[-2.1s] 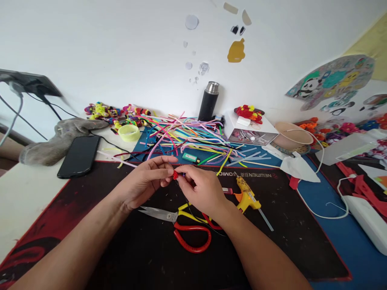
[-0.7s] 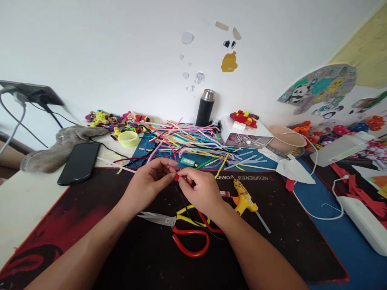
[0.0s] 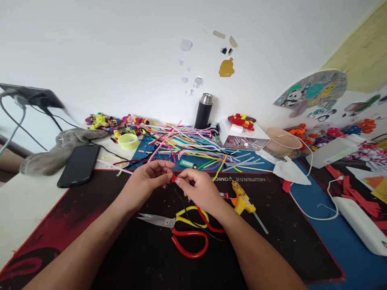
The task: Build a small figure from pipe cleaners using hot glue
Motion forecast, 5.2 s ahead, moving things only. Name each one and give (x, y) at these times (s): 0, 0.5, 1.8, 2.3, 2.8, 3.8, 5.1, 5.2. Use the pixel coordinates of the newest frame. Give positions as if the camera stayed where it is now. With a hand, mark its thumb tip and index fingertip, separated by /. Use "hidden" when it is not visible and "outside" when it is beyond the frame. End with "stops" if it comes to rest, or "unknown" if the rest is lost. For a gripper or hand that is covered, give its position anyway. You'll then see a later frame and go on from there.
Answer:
left hand: (175, 173)/(175, 166) (180, 180)/(179, 174) (180, 181)/(180, 176) (176, 173)/(173, 167) (175, 171)/(172, 165) (177, 181)/(177, 173) (175, 169)/(167, 168) (175, 169)/(167, 168)
right hand: (176, 179)/(176, 183) (178, 180)/(178, 185) (175, 183)/(174, 186) (173, 184)/(168, 179) (170, 187)/(167, 188) (180, 177)/(178, 182) (172, 180)/(171, 189) (172, 179)/(174, 194)

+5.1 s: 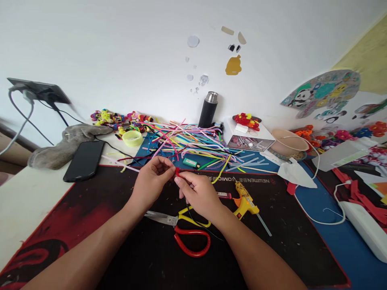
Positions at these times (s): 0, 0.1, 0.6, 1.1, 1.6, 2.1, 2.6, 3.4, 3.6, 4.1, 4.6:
left hand: (179, 167)/(171, 166) (179, 167)/(171, 166) (181, 171)/(173, 168) (181, 174)/(179, 167) (181, 174)/(177, 169) (183, 171)/(177, 168) (184, 170)/(182, 167) (184, 174)/(180, 173) (182, 175)/(180, 175) (184, 176)/(180, 172) (188, 181)/(182, 179)
right hand: (175, 178)/(174, 188) (176, 178)/(177, 192) (177, 181)/(180, 193) (184, 174)/(180, 179) (185, 172)/(181, 176) (178, 177)/(178, 180) (183, 172)/(181, 177) (181, 174)/(180, 182) (183, 174)/(180, 180) stops

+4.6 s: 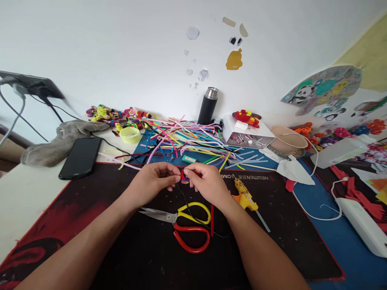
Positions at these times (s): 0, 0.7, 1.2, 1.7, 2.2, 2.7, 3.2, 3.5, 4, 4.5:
red and black pipe cleaner piece: (182, 175) (177, 171) (178, 171) (181, 173) (178, 170) (179, 170) (178, 170) (178, 171) (180, 178) (180, 184)
left hand: (187, 178)/(181, 177) (179, 169)/(176, 170) (180, 169)/(176, 168) (184, 175)/(179, 174) (180, 170)/(177, 172) (181, 168)/(176, 168) (179, 169)/(175, 168) (181, 171)/(177, 169) (183, 177)/(179, 177) (181, 186)/(179, 186)
right hand: (185, 171)/(182, 176) (181, 175)/(175, 176) (177, 176)/(173, 183) (183, 170)/(183, 177) (182, 172)/(178, 175) (177, 175)/(175, 184) (178, 174)/(176, 185) (176, 176)/(177, 187) (177, 179)/(183, 189) (182, 180)/(180, 185)

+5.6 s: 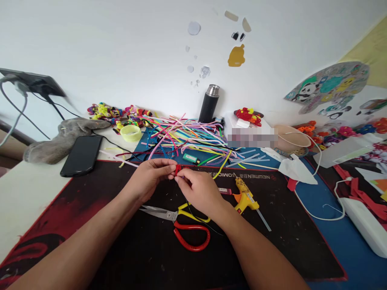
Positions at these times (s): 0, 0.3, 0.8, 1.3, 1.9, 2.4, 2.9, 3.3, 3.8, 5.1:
red and black pipe cleaner piece: (178, 169) (178, 172) (180, 182) (176, 175) (178, 172) (180, 168) (179, 170) (181, 176) stops
left hand: (180, 167)/(177, 164) (179, 172)/(176, 167) (181, 182)/(178, 181) (176, 176)/(174, 175) (182, 173)/(175, 169) (182, 171)/(174, 166) (178, 166)/(178, 167) (182, 175)/(179, 175) (183, 170)/(180, 173) (184, 173)/(179, 171)
right hand: (178, 177)/(175, 181) (176, 179)/(177, 186) (182, 178)/(179, 181) (180, 176)/(176, 178) (179, 176)/(177, 181) (177, 173)/(178, 180) (180, 173)/(181, 176) (180, 177)/(180, 184) (182, 174)/(179, 180) (181, 171)/(181, 176)

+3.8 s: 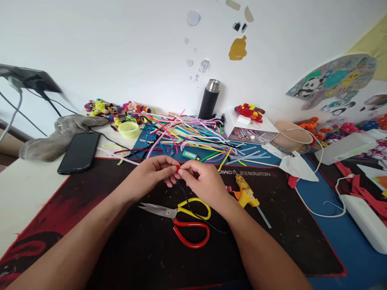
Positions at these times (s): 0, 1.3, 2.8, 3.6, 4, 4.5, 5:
left hand: (182, 167)/(179, 170) (182, 170)/(177, 169) (181, 172)/(178, 174) (186, 169)/(180, 168) (189, 174)/(181, 168) (182, 169)/(178, 164) (180, 165)/(176, 162)

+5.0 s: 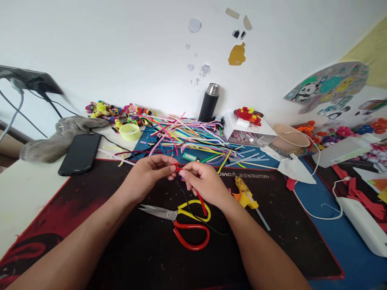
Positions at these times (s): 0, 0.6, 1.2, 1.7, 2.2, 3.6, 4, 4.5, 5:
red and black pipe cleaner piece: (179, 170) (167, 152) (166, 155) (165, 155) (165, 155) (165, 154) (160, 148) (162, 153) (166, 156)
scissors with red and yellow handles: (180, 219) (180, 219) (180, 219) (177, 227) (188, 197) (174, 202) (176, 199) (173, 197) (174, 195)
left hand: (181, 167)/(177, 164) (158, 148)/(156, 145) (161, 151)/(157, 148) (161, 151)/(159, 148) (160, 152)/(159, 148) (163, 155)/(159, 151) (155, 149)/(155, 145) (164, 157)/(161, 151) (168, 157)/(165, 154)
right hand: (180, 171)/(181, 178) (192, 182)/(191, 182) (187, 231)/(184, 216) (185, 242)/(191, 226) (188, 211)/(190, 212) (172, 196)/(172, 206) (164, 203)/(164, 194) (164, 195)/(164, 189) (164, 193)/(164, 190)

